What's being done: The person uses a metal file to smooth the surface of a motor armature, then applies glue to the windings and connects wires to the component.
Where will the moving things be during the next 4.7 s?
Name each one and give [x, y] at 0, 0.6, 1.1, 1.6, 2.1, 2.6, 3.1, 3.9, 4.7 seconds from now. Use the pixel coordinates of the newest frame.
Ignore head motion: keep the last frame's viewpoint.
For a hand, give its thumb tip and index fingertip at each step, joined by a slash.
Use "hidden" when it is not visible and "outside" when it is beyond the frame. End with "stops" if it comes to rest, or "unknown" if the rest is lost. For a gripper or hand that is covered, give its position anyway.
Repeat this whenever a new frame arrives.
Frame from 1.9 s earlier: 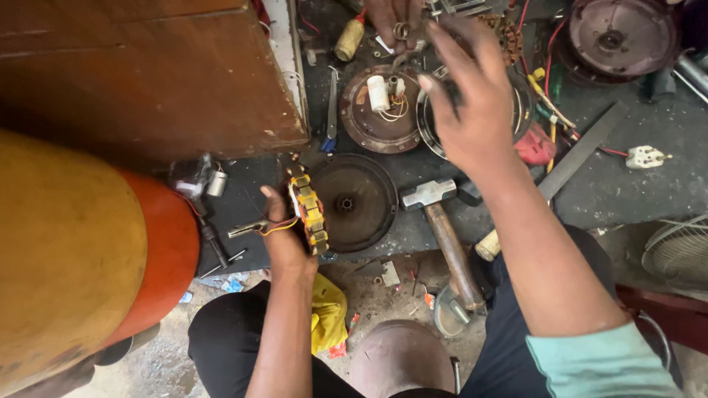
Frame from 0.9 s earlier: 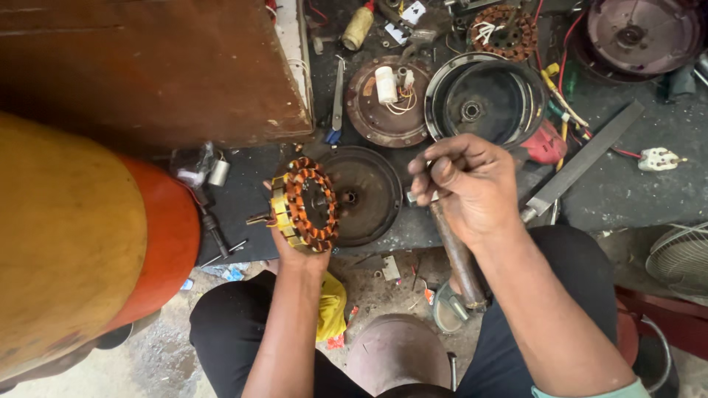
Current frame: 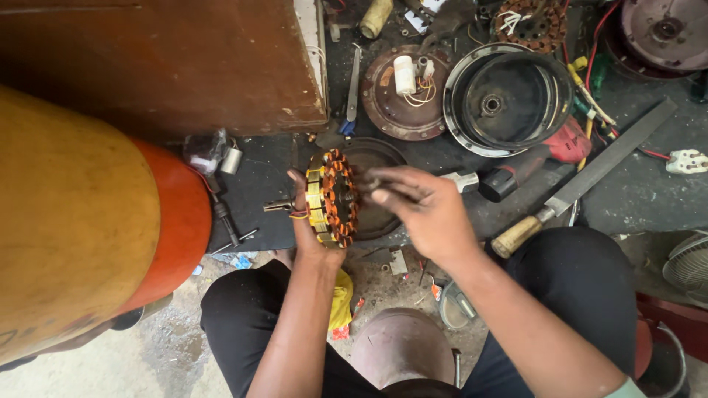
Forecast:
copper-wound motor armature with shaft: [333, 199] [337, 202] [343, 208] [355, 199] [367, 195] [369, 188] [434, 139] [394, 164] [375, 175]
small metal spring: [371, 185] [353, 201] [363, 209] hidden hidden hidden [376, 194] [376, 181] hidden
left hand: [287, 173]/[338, 160] [297, 173]/[347, 165] [310, 176]/[341, 171] [344, 173]/[349, 170] [364, 189]/[338, 159] [378, 192]/[343, 146] [379, 215]/[383, 191] [375, 180]/[373, 165] [326, 165]/[343, 167]
right hand: [376, 197]/[369, 174] [361, 212]/[354, 194] [367, 216]/[360, 204] [391, 192]/[393, 153] [362, 209]/[361, 173] [396, 171]/[390, 152] [507, 107]/[501, 108] [455, 123]/[448, 124] [402, 155]/[403, 145]

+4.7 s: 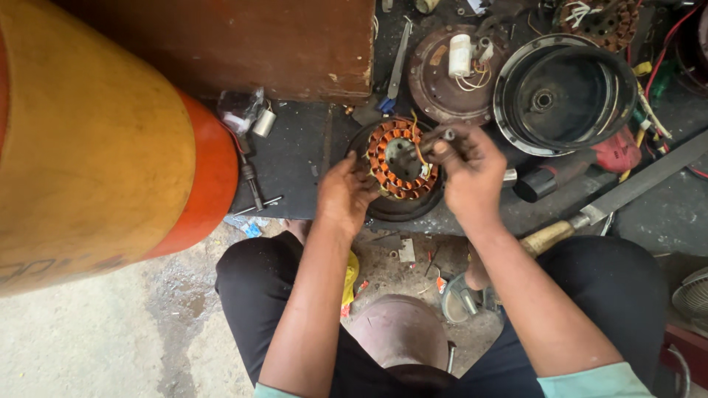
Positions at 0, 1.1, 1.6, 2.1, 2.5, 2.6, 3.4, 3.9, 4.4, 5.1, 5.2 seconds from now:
copper-wound motor armature with shaft: [403, 159] [393, 167] [395, 168] [392, 170] [394, 170] [393, 171] [399, 164] [402, 163] [401, 169] [328, 144] [324, 142]
left hand: [354, 142]/[370, 147] [361, 154]/[370, 150] [370, 162]/[374, 154] [400, 218]/[352, 149] [402, 215]/[359, 153] [402, 214]/[361, 151] [398, 213]/[367, 132] [427, 189]/[378, 132] [415, 156]/[387, 133] [293, 116]/[317, 107] [283, 124]/[317, 107]
right hand: [435, 142]/[438, 131] [409, 156]/[413, 145] [411, 160]/[413, 146] [400, 166]/[404, 146] [401, 169]/[403, 151] [409, 174]/[407, 157] [466, 216]/[502, 191] [471, 207]/[504, 187] [458, 194]/[484, 171] [468, 52]/[478, 19] [436, 16]/outside

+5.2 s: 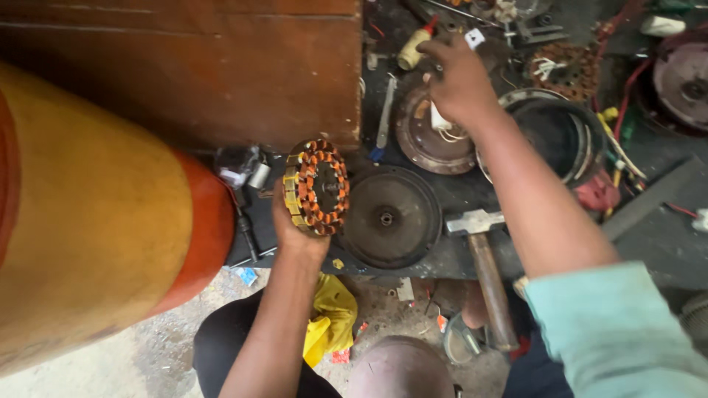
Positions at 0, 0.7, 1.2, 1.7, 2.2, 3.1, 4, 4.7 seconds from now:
small squeeze bottle with red nozzle: [414, 48] [420, 37] [452, 102] [424, 196] [422, 193] [428, 200] [441, 183] [391, 82]
left hand: [278, 174]/[310, 156] [276, 180]/[311, 161] [271, 175]/[295, 155] [274, 175]/[299, 155] [277, 170]/[299, 149] [278, 168]/[300, 145] [279, 170]/[303, 148] [289, 168]/[311, 149]
right hand: [417, 72]/[410, 33] [401, 75]/[389, 34] [457, 116]/[479, 82] [422, 208]/[429, 179] [423, 203]/[428, 177] [430, 210]/[437, 185] [442, 189]/[454, 161] [378, 84]/[398, 60]

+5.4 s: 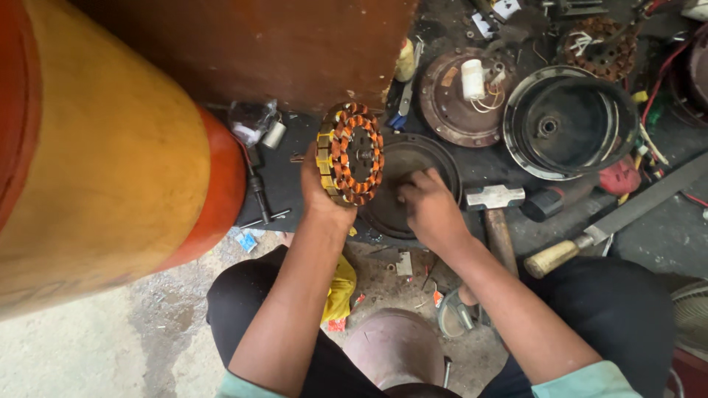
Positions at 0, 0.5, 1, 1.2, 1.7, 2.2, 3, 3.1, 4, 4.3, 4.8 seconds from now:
copper-wound motor armature with shaft: [351, 155] [374, 167] [399, 183] [407, 190] [405, 187] [408, 186] [404, 186] stops
left hand: [318, 131]/[352, 116] [348, 140]/[373, 132] [376, 149]/[381, 154] [396, 160]/[392, 163] [411, 166]/[401, 147] [417, 178]/[404, 157] [365, 200]/[357, 185] [366, 199]/[360, 177] [365, 206]/[355, 181] [361, 200]/[359, 170] [352, 200]/[352, 175]
right hand: [411, 201]/[399, 192] [393, 182]/[397, 164] [449, 190]/[457, 166] [470, 184]/[480, 164] [459, 187]/[465, 171] [460, 183]/[472, 172] [414, 189]/[411, 176] [412, 197]/[408, 182] [424, 189]/[412, 173] [427, 195]/[411, 178] [423, 187]/[410, 170]

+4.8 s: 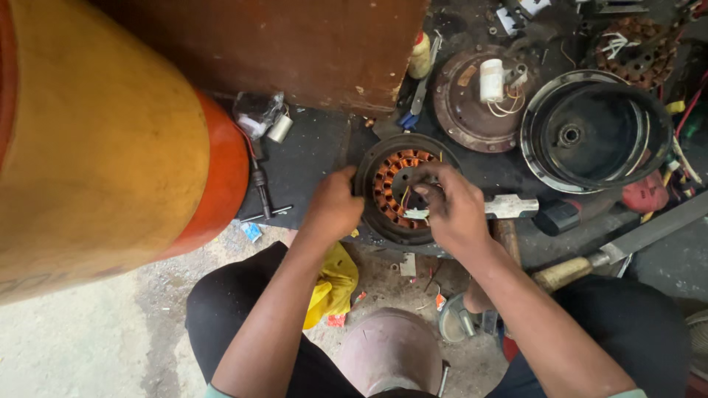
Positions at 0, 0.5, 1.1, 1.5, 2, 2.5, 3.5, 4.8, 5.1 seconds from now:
left hand: [358, 198]/[359, 172] [366, 201]/[360, 169] [383, 196]/[371, 170] [387, 195]/[367, 173] [382, 192]/[371, 170] [373, 180]/[369, 169] [374, 177]/[368, 158] [358, 183]/[356, 164] [369, 180]/[372, 157]
right hand: [431, 190]/[419, 171] [427, 191]/[416, 169] [430, 189]/[426, 175] [437, 186]/[433, 172] [428, 191]/[426, 178] [425, 188]/[425, 168] [424, 192]/[427, 174] [404, 178]/[413, 188] [406, 184]/[416, 207]

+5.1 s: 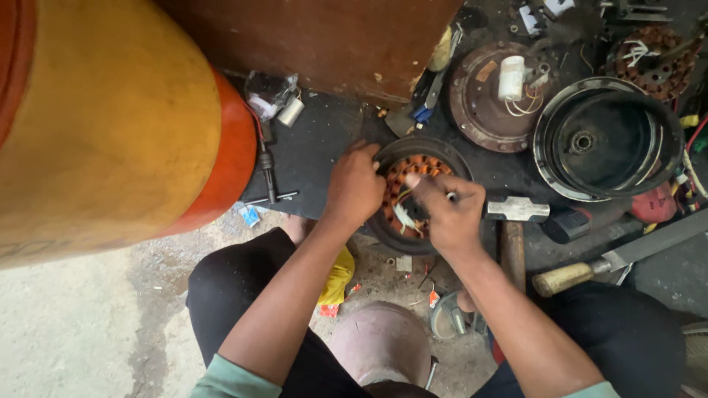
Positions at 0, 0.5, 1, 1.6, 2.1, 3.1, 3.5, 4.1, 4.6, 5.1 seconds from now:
copper-wound motor armature with shaft: [418, 196] [447, 179] [427, 218] [511, 177] [408, 257] [442, 224] [438, 195] [454, 196] [469, 228] [427, 200]
dark round motor end cover: [419, 196] [448, 183] [425, 218] [509, 178] [400, 260] [435, 222] [434, 196] [459, 200] [477, 238] [425, 209]
left hand: [374, 172]/[379, 150] [387, 203]/[381, 190] [383, 160]/[433, 170] [410, 218]/[414, 234] [391, 146]/[488, 187] [403, 173]/[454, 191] [380, 160]/[432, 162] [438, 150]/[453, 136] [380, 44]/[420, 106] [474, 16]/[464, 111]
right hand: [413, 179]/[420, 202] [452, 151]/[457, 176] [470, 197]/[497, 244] [555, 145]/[573, 190] [437, 256]/[462, 280] [471, 226]/[484, 249] [551, 179]/[536, 177] [504, 184]/[466, 161] [520, 236]/[549, 175] [434, 194]/[404, 176]

